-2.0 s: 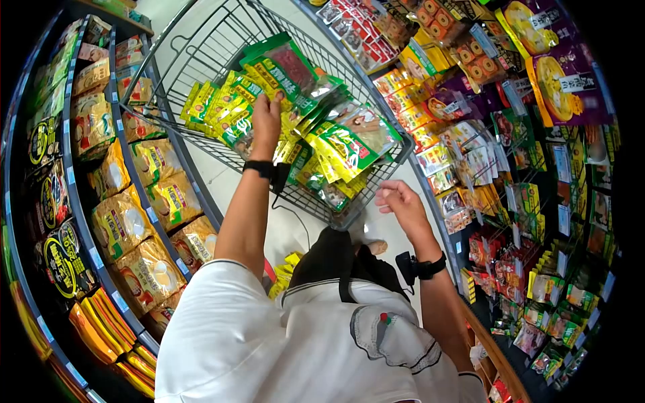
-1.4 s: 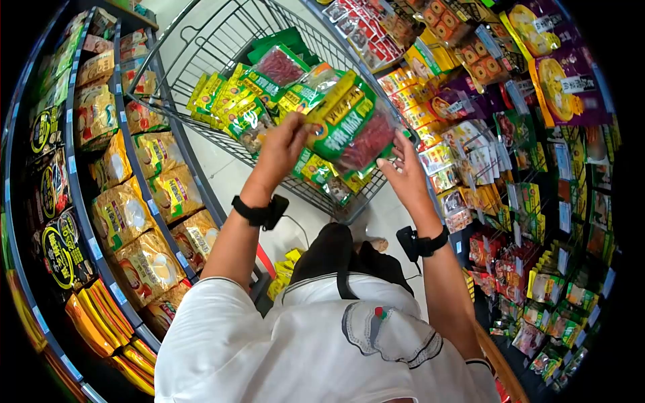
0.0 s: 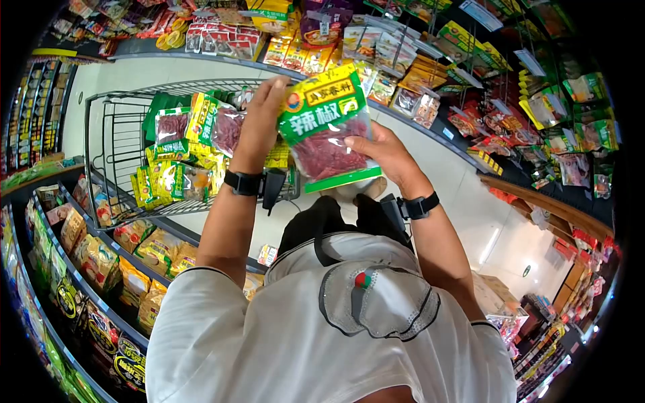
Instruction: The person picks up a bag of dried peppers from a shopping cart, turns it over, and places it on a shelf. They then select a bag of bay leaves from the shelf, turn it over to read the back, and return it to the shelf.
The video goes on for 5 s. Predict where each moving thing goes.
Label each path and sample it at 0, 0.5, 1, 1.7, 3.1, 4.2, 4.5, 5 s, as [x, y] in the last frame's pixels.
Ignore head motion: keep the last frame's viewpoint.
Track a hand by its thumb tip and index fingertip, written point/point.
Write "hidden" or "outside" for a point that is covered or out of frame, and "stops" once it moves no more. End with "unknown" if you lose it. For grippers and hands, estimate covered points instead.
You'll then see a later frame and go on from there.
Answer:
green and yellow bag of dried red peppers: [329, 129] [406, 138] [406, 135] [405, 133] [428, 153] [467, 151] [463, 135] [473, 131]
gray wire shopping cart: [192, 149] [196, 147] [194, 145] [208, 156] [251, 162] [268, 132] stops
left hand: [282, 83]/[288, 85] [289, 206]/[279, 192] [243, 207]/[229, 202] [274, 190]/[258, 190] [340, 157]/[327, 149] [459, 145]/[448, 138] [467, 145]/[462, 143] [475, 130]/[472, 134]
right hand: [351, 139]/[345, 122] [419, 152]/[416, 141] [421, 148]/[418, 138] [421, 147]/[418, 136] [443, 164]/[435, 155] [478, 160]/[473, 155] [482, 152]/[475, 146] [475, 146]/[472, 141]

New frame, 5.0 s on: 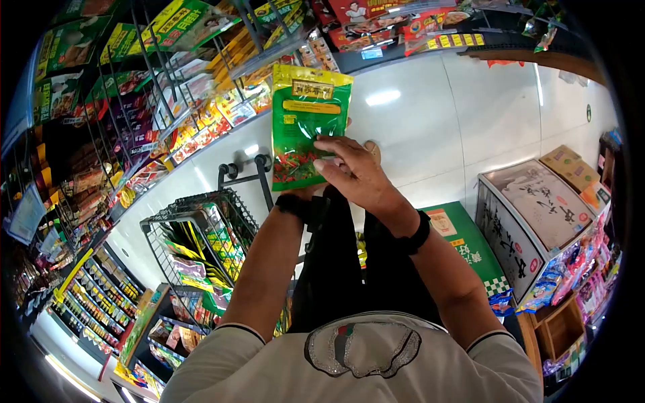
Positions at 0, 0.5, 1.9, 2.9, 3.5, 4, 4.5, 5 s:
green and yellow bag of dried red peppers: [308, 127] [331, 113] [314, 78] [293, 34] hidden hidden hidden hidden
left hand: [309, 124]/[328, 112] [313, 116]/[307, 115] [298, 87]/[294, 89] [280, 62]/[277, 61] [253, 230]/[258, 219] [211, 325]/[216, 319] [228, 310]/[233, 307] [231, 306]/[232, 304]
right hand: [318, 168]/[320, 146] [349, 107]/[345, 108] [333, 73]/[335, 75] [350, 119]/[352, 110] [332, 197]/[327, 194] [245, 286]/[251, 282] [217, 306]/[222, 300] [213, 309]/[219, 304]

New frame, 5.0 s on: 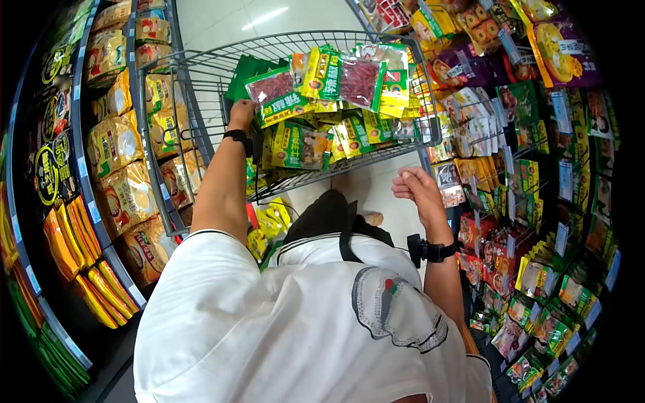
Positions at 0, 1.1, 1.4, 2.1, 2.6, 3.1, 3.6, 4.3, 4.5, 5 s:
green and yellow bag of dried red peppers: [275, 97] [448, 206] [470, 230] [500, 262] [496, 262] [501, 290] [504, 287] [504, 283] [502, 281] [484, 267]
left hand: [254, 103]/[253, 103] [416, 159]/[411, 168] [453, 197]/[451, 197] [482, 258]/[490, 236] [487, 244]/[487, 241] [508, 272]/[497, 263] [489, 289]/[492, 282] [472, 286]/[485, 288] [473, 285]/[484, 286] [476, 271]/[476, 251]
right hand: [406, 173]/[400, 173] [457, 203]/[437, 200] [470, 231]/[457, 223] [484, 260]/[482, 249] [485, 275]/[487, 268] [497, 281]/[495, 263] [494, 270]/[493, 253] [497, 271]/[496, 253] [495, 268]/[495, 251] [474, 260]/[473, 248]

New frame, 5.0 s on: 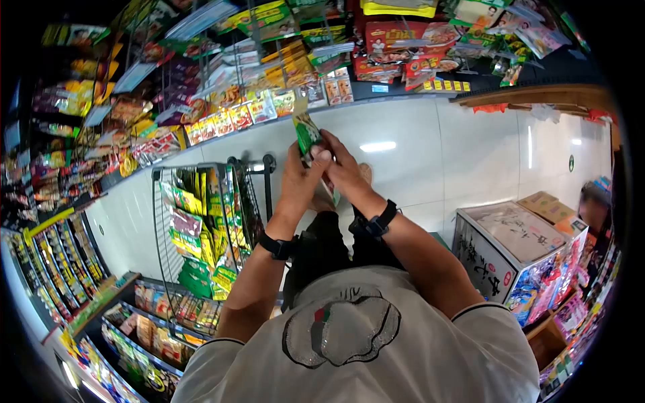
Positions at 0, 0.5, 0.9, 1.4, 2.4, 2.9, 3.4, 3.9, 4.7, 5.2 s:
green and yellow bag of dried red peppers: [313, 149] [354, 132] [349, 117] [343, 94] [340, 86] [340, 84] [336, 68] hidden hidden hidden
left hand: [328, 155]/[312, 141] [341, 124]/[348, 120] [336, 107]/[336, 111] [327, 91]/[327, 94] [320, 76]/[324, 79] [321, 73]/[324, 78] [316, 68]/[319, 70] [313, 152]/[314, 155] [197, 261]/[203, 256] [191, 234]/[198, 228]
right hand: [319, 150]/[321, 134] [375, 125]/[381, 124] [363, 113]/[362, 112] [356, 93]/[358, 92] [354, 85]/[354, 82] [355, 79]/[353, 84] [358, 88]/[358, 87] [362, 154]/[358, 156] [233, 203]/[238, 206] [221, 216]/[226, 216]

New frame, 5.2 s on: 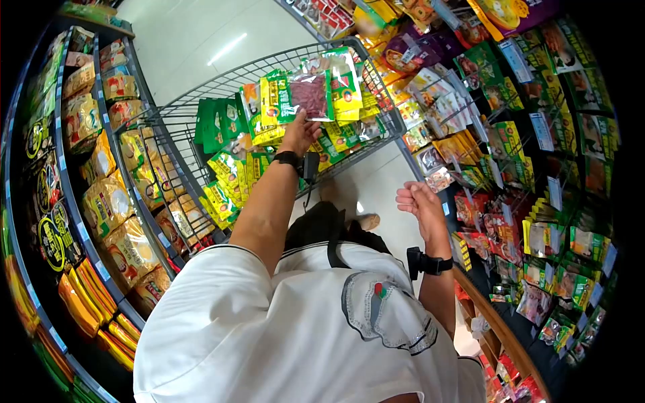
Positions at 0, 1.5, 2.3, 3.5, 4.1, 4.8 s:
green and yellow bag of dried red peppers: [299, 98] [469, 174] [493, 209] [503, 228] [476, 231] [451, 215]
left hand: [303, 110]/[310, 114] [432, 175]/[436, 158] [479, 214]/[477, 191] [489, 247]/[490, 224] [470, 220]/[468, 219] [444, 204]/[439, 202]
right hand: [414, 187]/[406, 186] [465, 197]/[458, 180] [489, 230]/[486, 215] [483, 253]/[491, 231] [476, 248]/[479, 242] [453, 224]/[451, 220]

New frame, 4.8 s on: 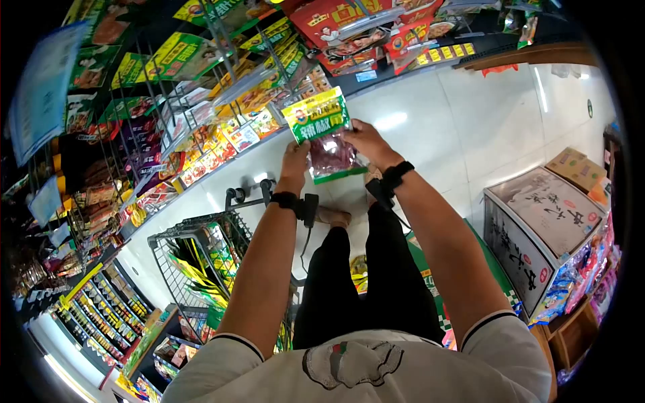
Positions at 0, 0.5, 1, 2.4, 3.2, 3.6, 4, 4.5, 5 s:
green and yellow bag of dried red peppers: [324, 135] [311, 106] [304, 96] [285, 68] [285, 68] hidden hidden hidden hidden
gray wire shopping cart: [207, 272] [207, 272] [207, 272] [207, 272] [207, 272] [207, 272] [207, 272] [243, 298] [230, 282]
left hand: [309, 142]/[308, 145] [297, 119]/[296, 121] [287, 114]/[287, 116] [275, 71]/[268, 60] [265, 111]/[254, 98] [246, 253]/[234, 242] [228, 315]/[222, 310] [250, 327]/[250, 323] [221, 308]/[223, 302]
right hand: [341, 132]/[340, 127] [332, 100]/[335, 103] [324, 91]/[326, 94] [361, 168]/[361, 166] [367, 178]/[369, 185] [345, 214]/[341, 212] [267, 270]/[271, 264] [214, 320]/[220, 316] [208, 320]/[213, 313]

